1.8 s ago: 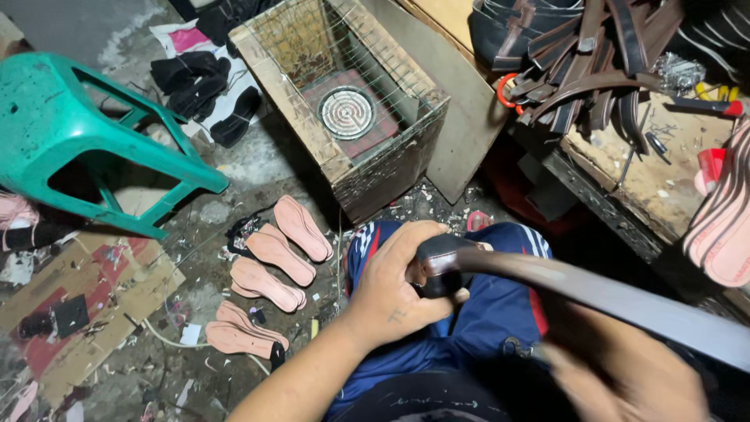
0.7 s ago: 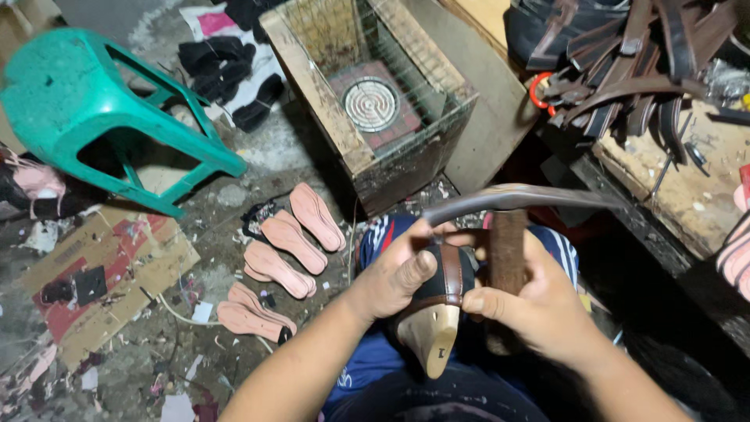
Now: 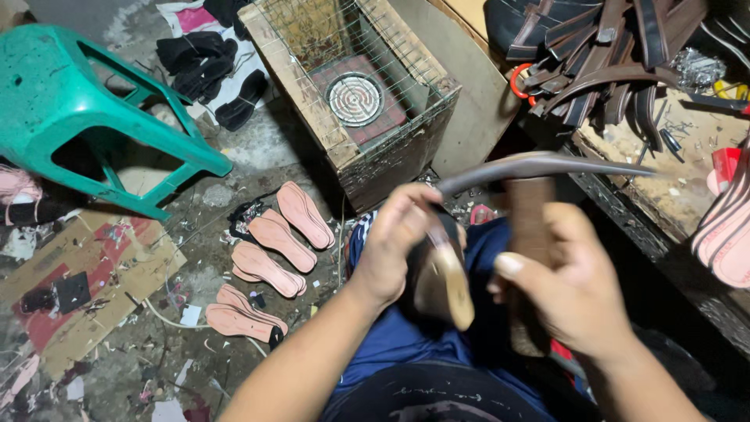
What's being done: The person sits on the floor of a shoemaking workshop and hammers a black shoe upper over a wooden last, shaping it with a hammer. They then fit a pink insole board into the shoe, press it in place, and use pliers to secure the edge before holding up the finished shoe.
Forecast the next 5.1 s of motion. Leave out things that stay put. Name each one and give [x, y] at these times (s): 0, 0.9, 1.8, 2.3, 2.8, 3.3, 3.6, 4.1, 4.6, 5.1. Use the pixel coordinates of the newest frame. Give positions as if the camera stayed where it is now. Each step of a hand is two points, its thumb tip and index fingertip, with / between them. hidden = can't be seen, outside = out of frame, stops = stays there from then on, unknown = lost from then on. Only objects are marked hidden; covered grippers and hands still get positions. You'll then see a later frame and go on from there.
black shoe on wooden last: [438, 272] [374, 281] [279, 358] [288, 324] [242, 317] [187, 310] [174, 293] [214, 250] [222, 230] [209, 226]
wooden-handled cobbler's hammer: [530, 229] [462, 309] [366, 337] [349, 391] [351, 354] [265, 318] [258, 310] [277, 288] [299, 271] [271, 283]
left hand: [416, 221]/[434, 207] [315, 233]/[333, 241] [279, 368]/[262, 341] [286, 321]/[274, 295] [239, 319]/[218, 297] [181, 335]/[180, 291] [171, 316]/[169, 274] [216, 229]/[215, 215] [221, 200]/[225, 191] [214, 231]/[218, 208]
right hand: [501, 264]/[502, 226] [443, 328]/[463, 293] [359, 362]/[377, 321] [340, 408]/[353, 379] [339, 376]/[354, 348] [245, 341]/[271, 310] [249, 327]/[268, 304] [264, 309]/[282, 286] [289, 281]/[298, 259] [257, 305]/[281, 273]

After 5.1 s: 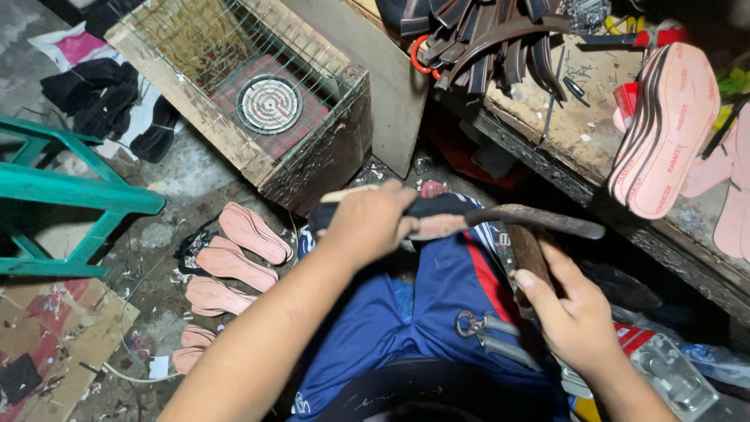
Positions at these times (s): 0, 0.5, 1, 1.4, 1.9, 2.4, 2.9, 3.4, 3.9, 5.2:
black shoe on wooden last: [404, 218] [374, 240] [398, 244] [395, 264] [406, 284] [425, 317] [409, 333] [424, 365] [367, 355] [267, 412]
wooden-handled cobbler's hammer: [527, 252] [478, 239] [491, 250] [486, 266] [495, 301] [499, 338] [512, 355] [689, 231] [676, 147] [730, 235]
brown-edged black leather strap: [504, 33] [504, 33] [504, 33] [504, 33] [504, 33] [504, 33] [504, 33] [504, 33] [504, 33] [516, 94]
left hand: [415, 222]/[408, 197] [411, 267]/[399, 215] [419, 269]/[414, 229] [413, 268]/[412, 236] [421, 283]/[420, 253] [432, 309]/[426, 263] [423, 323]/[409, 267] [427, 377]/[426, 315] [380, 351]/[369, 278] [322, 378]/[284, 327]
right hand: [524, 278]/[530, 240] [479, 266]/[482, 244] [497, 268]/[503, 255] [479, 282]/[481, 263] [478, 299]/[481, 283] [477, 332]/[485, 300] [489, 344]/[492, 307] [677, 255]/[711, 208] [654, 167]/[697, 137] [512, 98]/[518, 82]

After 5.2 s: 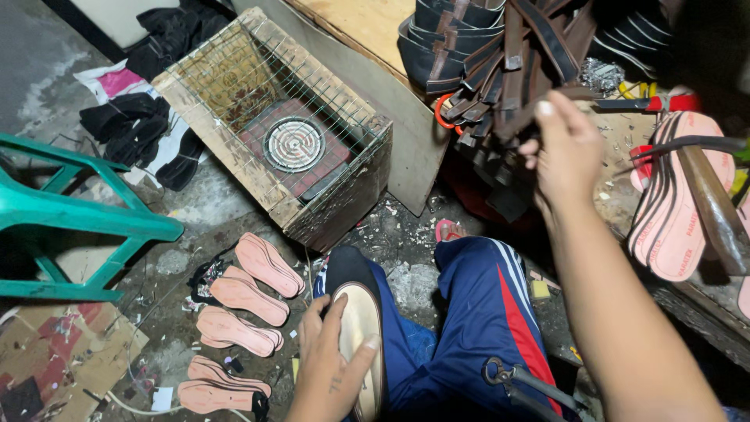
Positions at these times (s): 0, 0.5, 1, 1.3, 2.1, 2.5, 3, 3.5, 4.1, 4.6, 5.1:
black shoe on wooden last: [355, 328] [403, 400] [403, 400] [403, 400] [403, 400] [437, 384] outside outside [625, 403] [616, 374] [619, 365]
brown-edged black leather strap: [541, 108] [427, 281] [410, 304] [483, 281] [402, 335] [421, 346] [463, 382] [485, 351] [495, 303] [492, 300] [496, 293]
left hand: [372, 341]/[340, 297] [422, 300]/[398, 262] [430, 324]/[430, 312] [433, 357]/[442, 361] [365, 375]/[371, 383] [382, 373]/[387, 378] [432, 375]/[467, 373] [465, 352]/[430, 298] [498, 350]/[486, 284] [503, 344]/[484, 295] [507, 341]/[493, 300]
right hand: [539, 110]/[543, 99] [462, 290]/[456, 283] [444, 337]/[441, 291] [482, 251]/[471, 248] [452, 356]/[443, 354] [458, 349]/[444, 355] [489, 371]/[473, 366] [526, 381]/[499, 344] [510, 298]/[504, 287] [508, 298]/[500, 290] [515, 302]/[505, 295]

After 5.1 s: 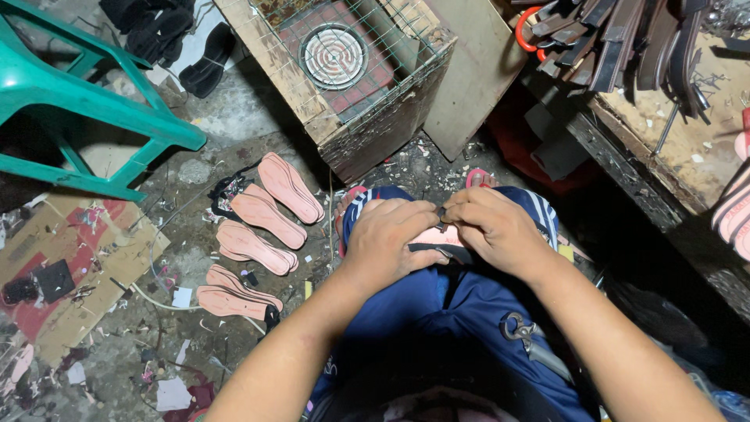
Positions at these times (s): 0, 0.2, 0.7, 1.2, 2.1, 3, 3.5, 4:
black shoe on wooden last: [438, 239] [437, 237] [452, 234] [457, 222] [468, 217] [477, 214] [468, 207] [459, 201]
wooden-handled cobbler's hammer: hidden hidden hidden hidden hidden [590, 202] [496, 238] [529, 235]
brown-edged black leather strap: [439, 215] [440, 214] [440, 219] [435, 220] [446, 229] [447, 220] [448, 208] [441, 207]
left hand: [441, 263]/[436, 221] [441, 261]/[435, 224] [439, 256]/[434, 247] [439, 243]/[432, 234] [443, 231]/[445, 210] [440, 215]/[440, 198] [446, 235]/[438, 195] [445, 242]/[430, 182]
right hand: [462, 229]/[451, 220] [457, 232]/[446, 221] [459, 232]/[445, 221] [465, 230]/[450, 214] [453, 230]/[452, 216] [599, 261]/[629, 221] [511, 282]/[514, 234] [523, 277]/[529, 229]

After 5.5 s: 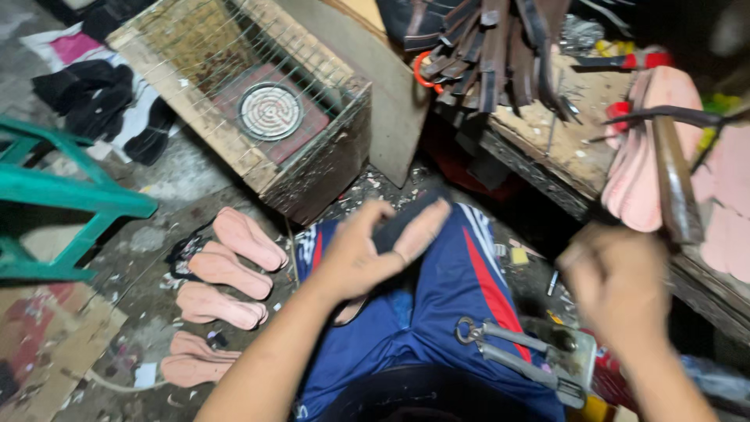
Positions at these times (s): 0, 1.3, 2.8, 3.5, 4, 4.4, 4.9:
black shoe on wooden last: [396, 249] [307, 245] [301, 230] [287, 238] [297, 206] [332, 216] [351, 200]
brown-edged black leather strap: [396, 256] hidden hidden hidden hidden [358, 255] [346, 179]
grey-handled metal pliers: [498, 343] [355, 308] [323, 276] [545, 121] [557, 109] [566, 96] [566, 96]
left hand: [401, 260]/[392, 213] [285, 236]/[322, 200] [301, 218]/[334, 201] [304, 243]/[300, 209] [304, 192]/[302, 168] [292, 176]/[304, 151] [294, 181]/[373, 171]
right hand: [576, 263]/[578, 264] [372, 326]/[347, 304] [348, 302]/[338, 299] [531, 138]/[555, 132] [553, 138]/[591, 112] [437, 224]/[415, 224] [420, 317]/[402, 243]

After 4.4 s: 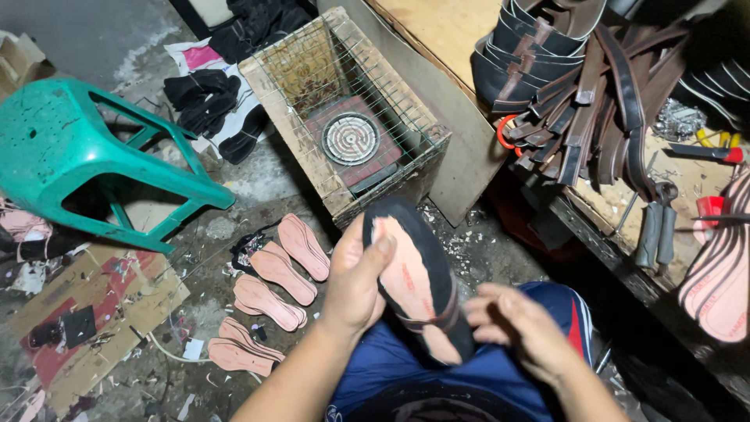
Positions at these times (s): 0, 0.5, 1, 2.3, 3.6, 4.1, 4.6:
black shoe on wooden last: [414, 279] [427, 261] [437, 285] [441, 289] [451, 305] [454, 288] [510, 279]
brown-edged black leather strap: [431, 321] [427, 241] [439, 271] hidden [417, 263] [446, 229] [513, 267]
left hand: [388, 238]/[399, 214] [380, 233]/[453, 238] [407, 258]/[464, 271] [410, 250]/[453, 267] [421, 274]/[460, 266] [423, 257]/[472, 266] [471, 289]/[468, 245]
right hand: [501, 294]/[476, 286] [472, 387]/[466, 309] [497, 320]/[488, 305] [485, 321]/[478, 290] [463, 341]/[455, 293] [551, 301]/[522, 260] [555, 338]/[519, 299]

